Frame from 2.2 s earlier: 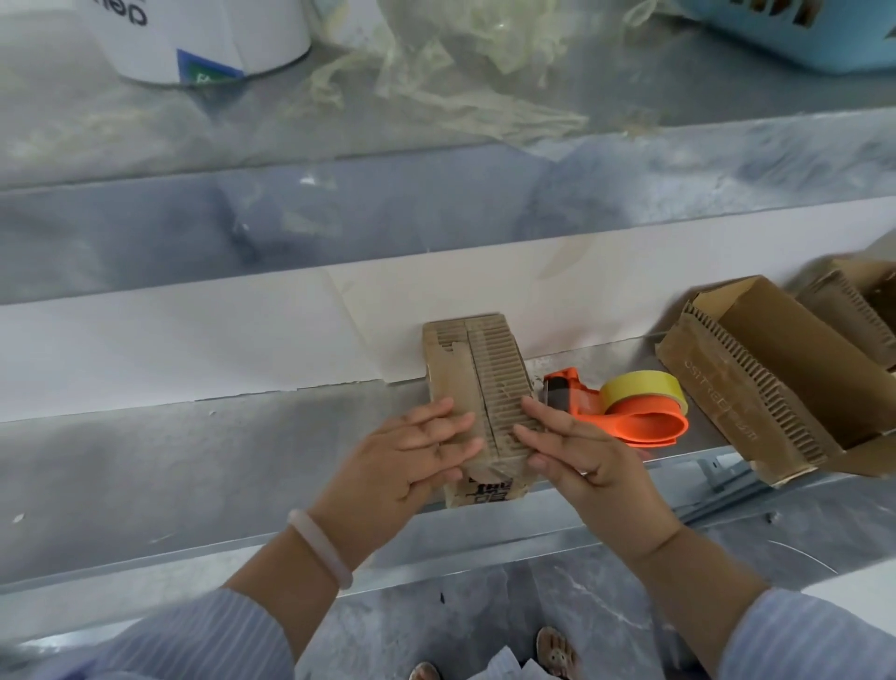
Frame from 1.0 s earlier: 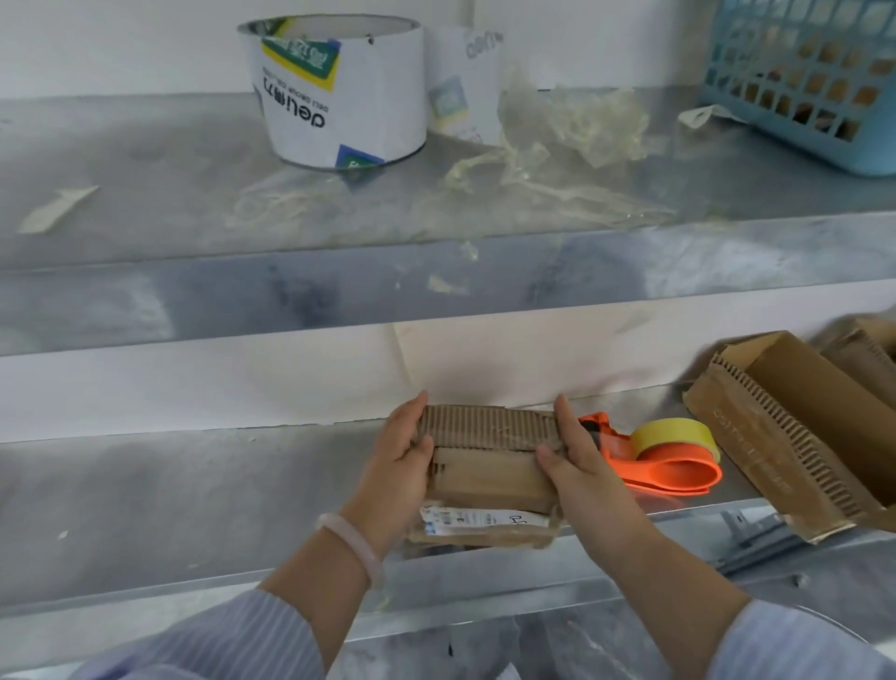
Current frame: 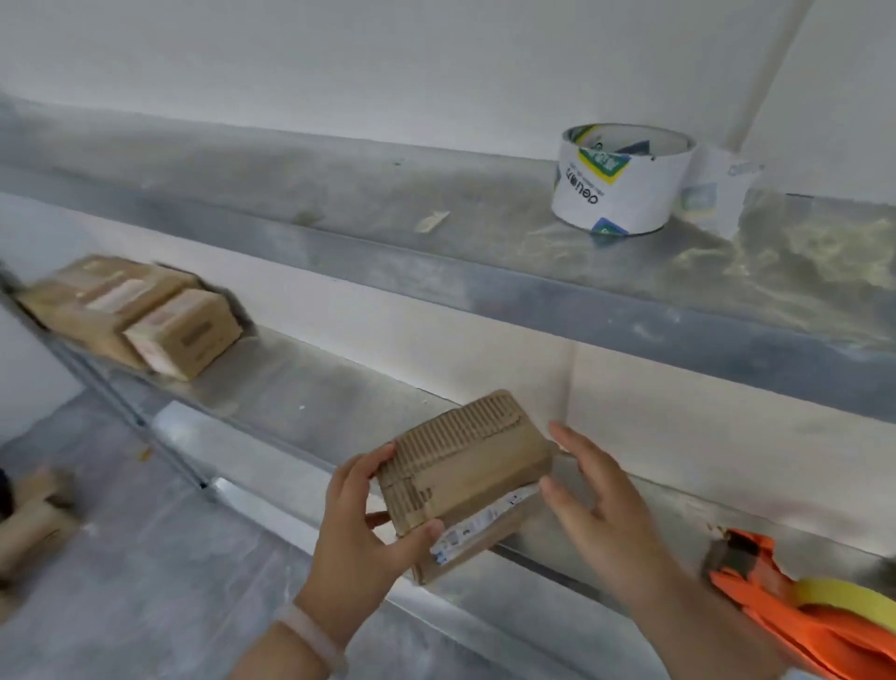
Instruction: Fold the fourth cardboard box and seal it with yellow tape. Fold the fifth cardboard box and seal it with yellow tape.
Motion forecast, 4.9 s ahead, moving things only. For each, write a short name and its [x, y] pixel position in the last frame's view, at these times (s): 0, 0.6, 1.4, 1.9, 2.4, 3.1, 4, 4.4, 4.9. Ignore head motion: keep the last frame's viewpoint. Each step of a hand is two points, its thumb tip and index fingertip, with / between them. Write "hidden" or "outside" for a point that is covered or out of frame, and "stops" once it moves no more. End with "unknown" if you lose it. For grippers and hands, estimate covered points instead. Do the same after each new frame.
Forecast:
small sealed cardboard box with torn corrugated top: [465, 484] [131, 409] [141, 312] [123, 307] [124, 309] [141, 334] hidden hidden hidden
left hand: [440, 530]/[398, 449] [164, 444]/[103, 390] [182, 353]/[138, 325] [154, 367]/[172, 339] [162, 370]/[175, 334] [340, 516]/[387, 467] outside outside outside
right hand: [538, 473]/[544, 423] [214, 407]/[224, 355] [187, 340]/[197, 306] [171, 342]/[197, 310] [147, 363]/[188, 333] [328, 589]/[416, 546] outside outside outside

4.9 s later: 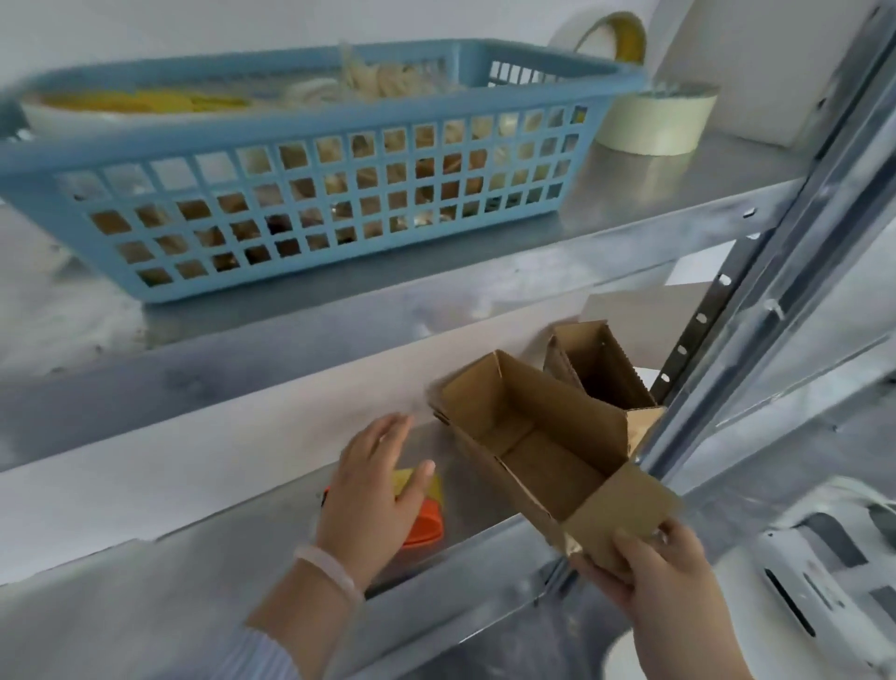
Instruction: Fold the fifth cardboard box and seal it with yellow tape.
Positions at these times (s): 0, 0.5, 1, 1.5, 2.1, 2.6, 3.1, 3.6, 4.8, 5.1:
long cardboard box with white label strip: [543, 456] [404, 468] [173, 599] [156, 618] [161, 631] [183, 616] [192, 605] [254, 588] [277, 529] [277, 529]
orange tape dispenser with yellow tape: [419, 513] [419, 513] [419, 513] [419, 513] [419, 513] [419, 513] [382, 515] [442, 463] [362, 463] [385, 458]
left hand: [430, 455]/[412, 416] [193, 500]/[168, 438] outside outside/[60, 679] [88, 672]/[58, 598] [101, 656]/[87, 612] [128, 642]/[101, 607] [193, 624]/[183, 578] [345, 470]/[378, 491] [342, 474]/[385, 487]
right hand: [613, 534]/[628, 507] [520, 525]/[519, 484] [278, 568]/[262, 538] [212, 628]/[216, 575] [216, 616]/[194, 530] [318, 540]/[319, 456] [417, 541]/[411, 487] [469, 469]/[473, 435] [399, 522]/[387, 463] [439, 431]/[414, 445]

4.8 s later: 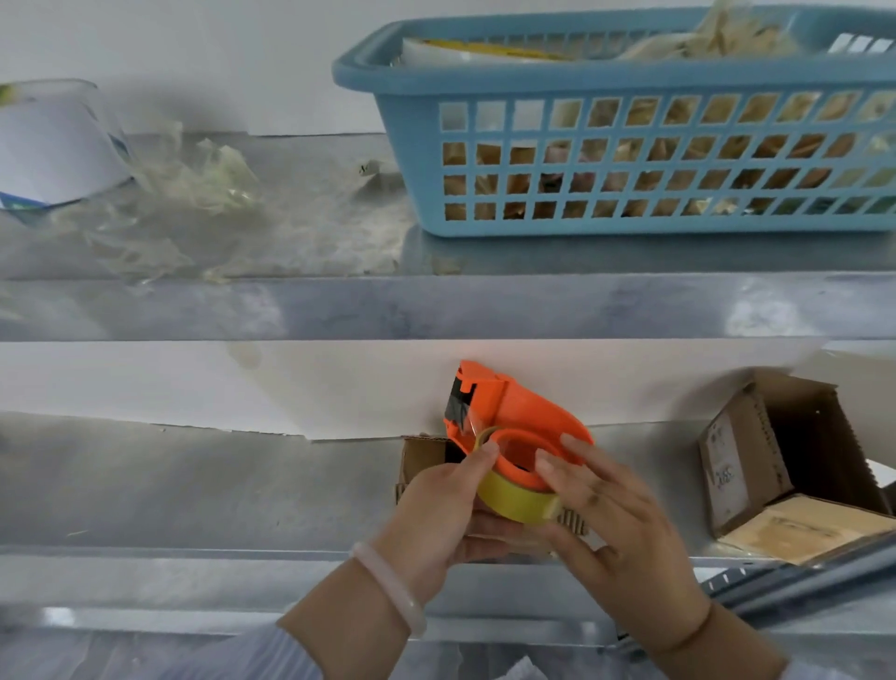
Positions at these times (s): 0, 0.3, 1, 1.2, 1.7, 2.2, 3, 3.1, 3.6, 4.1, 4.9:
long cardboard box with white label strip: [427, 470] [427, 470] [486, 496] [482, 502] [436, 506] [427, 502] stops
orange tape dispenser with yellow tape: [515, 440] [533, 444] [572, 435] [549, 433] [465, 456] [458, 470] [481, 479] [486, 477] [511, 453] [560, 448] [563, 476]
left hand: [498, 440]/[520, 472] [501, 443]/[528, 472] [455, 465]/[444, 425] [458, 465]/[451, 466] [411, 475]/[425, 460] [407, 444]/[394, 454] [384, 440]/[383, 450] [376, 440]/[375, 449] [384, 414]/[391, 419] [420, 411]/[424, 412] [448, 465]/[419, 404]
right hand: [541, 511]/[544, 450] [597, 439]/[562, 443] [612, 437]/[603, 436] [580, 402]/[562, 426] [485, 440]/[484, 424] [482, 473]/[473, 447] [504, 483]/[495, 453] [509, 476]/[499, 450] [545, 457]/[526, 426] [587, 445]/[578, 419] [612, 498]/[581, 452]

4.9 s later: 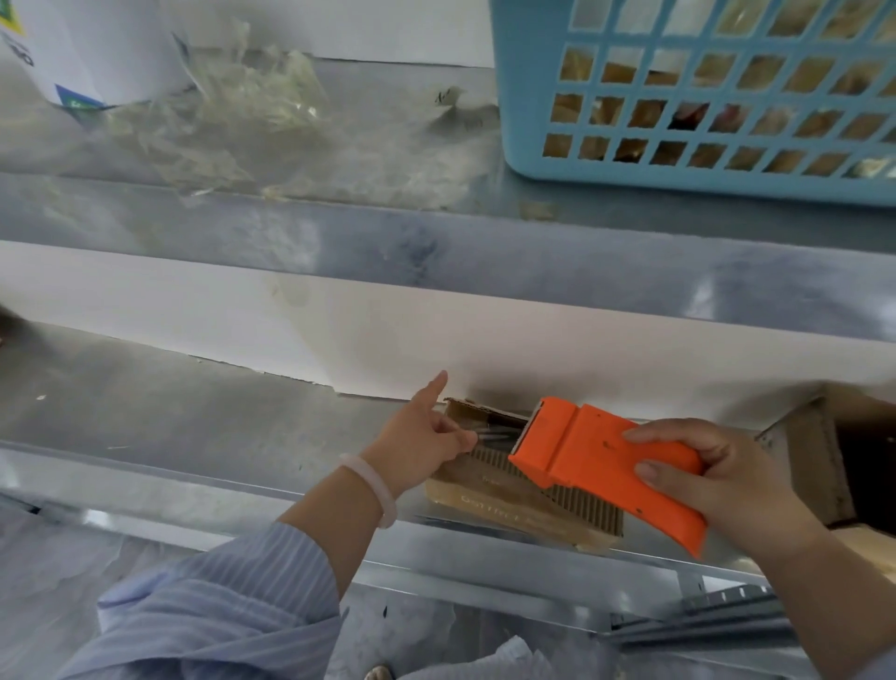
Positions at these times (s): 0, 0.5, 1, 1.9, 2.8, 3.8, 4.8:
long cardboard box with white label strip: [518, 491] [510, 494] [502, 495] [504, 494] [516, 498] [467, 476] [474, 475]
orange tape dispenser with yellow tape: [605, 465] [589, 464] [554, 462] [535, 459] [544, 456] [576, 474] [619, 479]
left hand: [477, 436]/[454, 371] [466, 438]/[466, 418] [430, 428]/[443, 414] [425, 424]/[433, 402] [452, 415]/[442, 394] [400, 416]/[398, 401] [463, 502]/[464, 417]
right hand: [666, 498]/[629, 444] [613, 469]/[604, 438] [569, 465]/[564, 434] [539, 457]/[539, 427] [545, 448]/[541, 424] [583, 481]/[578, 448] [637, 488]/[621, 457]

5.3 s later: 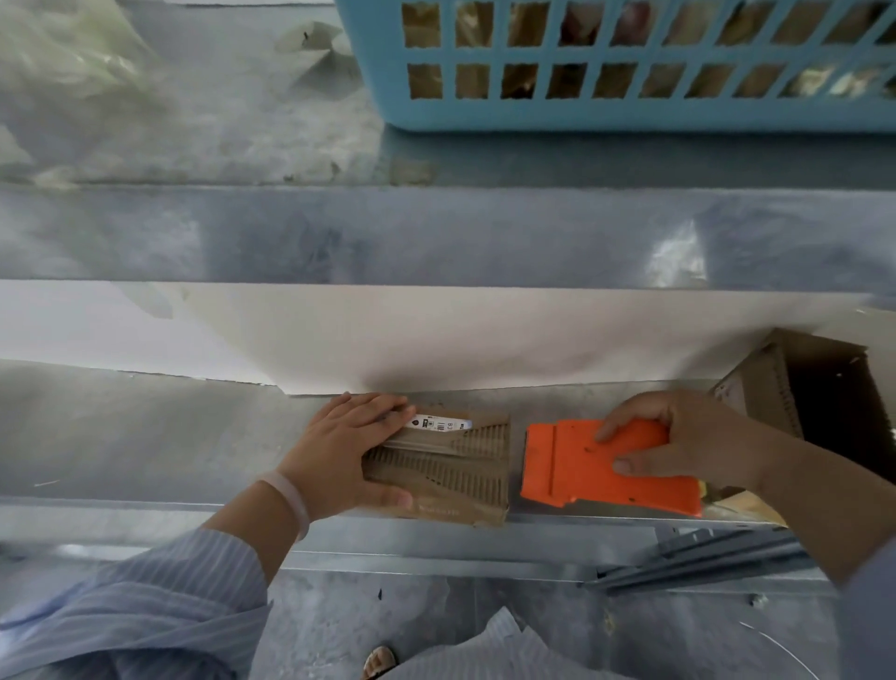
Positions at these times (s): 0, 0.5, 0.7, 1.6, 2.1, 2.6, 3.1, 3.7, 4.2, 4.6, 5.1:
long cardboard box with white label strip: [434, 465] [365, 446] stops
orange tape dispenser with yellow tape: [609, 465] [547, 472] [570, 472] [533, 483] [502, 460] [494, 457] [590, 518] [645, 489] [573, 495] [513, 492] [507, 492]
left hand: [415, 495]/[415, 407] [461, 420]/[443, 369] [456, 421]/[443, 372] [460, 423]/[444, 374] [462, 425]/[446, 375] [460, 425]/[446, 378] [458, 423]/[444, 377] [454, 424]/[446, 376] [475, 442]/[450, 377] [473, 441]/[450, 377] [456, 434]/[444, 385]
right hand: [606, 465]/[597, 434] [546, 482]/[540, 447] [577, 482]/[566, 450] [516, 477]/[514, 449] [489, 459]/[492, 451] [484, 456]/[487, 445] [569, 503]/[572, 482] [647, 482]/[630, 446] [552, 483]/[550, 459] [484, 455]/[488, 437] [482, 458]/[483, 442]

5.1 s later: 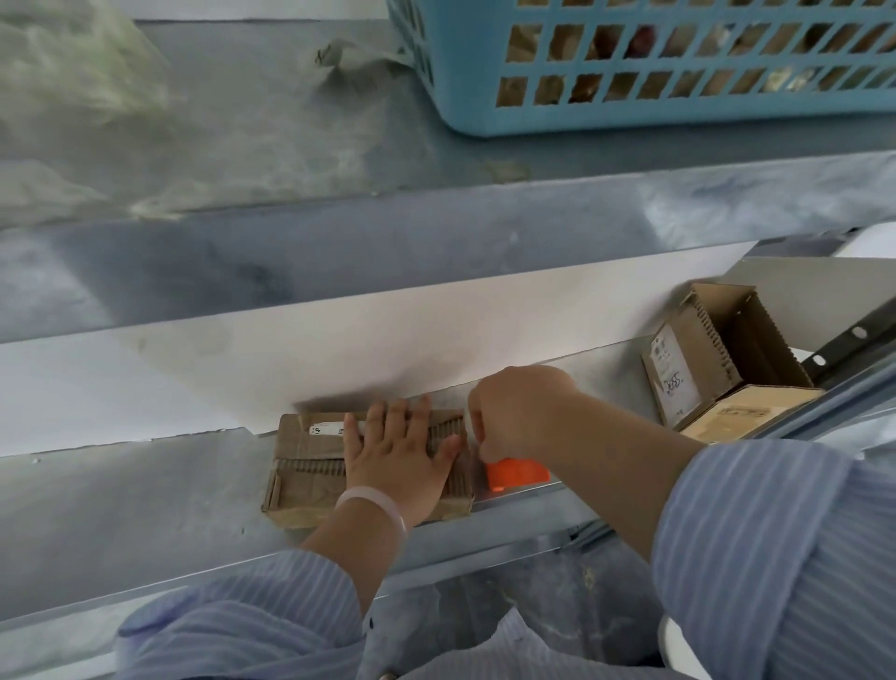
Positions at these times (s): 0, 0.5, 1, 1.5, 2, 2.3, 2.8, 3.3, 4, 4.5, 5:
long cardboard box with white label strip: [357, 467] [360, 466] [388, 477] [397, 474] [397, 476] [399, 472] [392, 462] [372, 462] [354, 471] [366, 480] [371, 480]
orange tape dispenser with yellow tape: [515, 470] [509, 471] [586, 520] [545, 555] [570, 658] [633, 592] [573, 415] [547, 423] stops
left hand: [452, 430]/[426, 386] [449, 509]/[449, 413] [458, 552]/[483, 455] [464, 554]/[489, 460] [468, 546]/[494, 454] [466, 546]/[495, 449] [459, 539]/[475, 442] [450, 523]/[450, 425] [440, 523]/[418, 421] [334, 448]/[285, 401] [296, 447]/[287, 406]
right hand: [486, 445]/[482, 430] [480, 444]/[474, 431] [554, 505]/[550, 480] [526, 520]/[529, 502] [547, 582]/[547, 572] [622, 564]/[620, 551] [609, 482]/[562, 413] [533, 506]/[535, 441] [443, 453]/[436, 431] [424, 446]/[430, 426] [440, 438]/[449, 417]

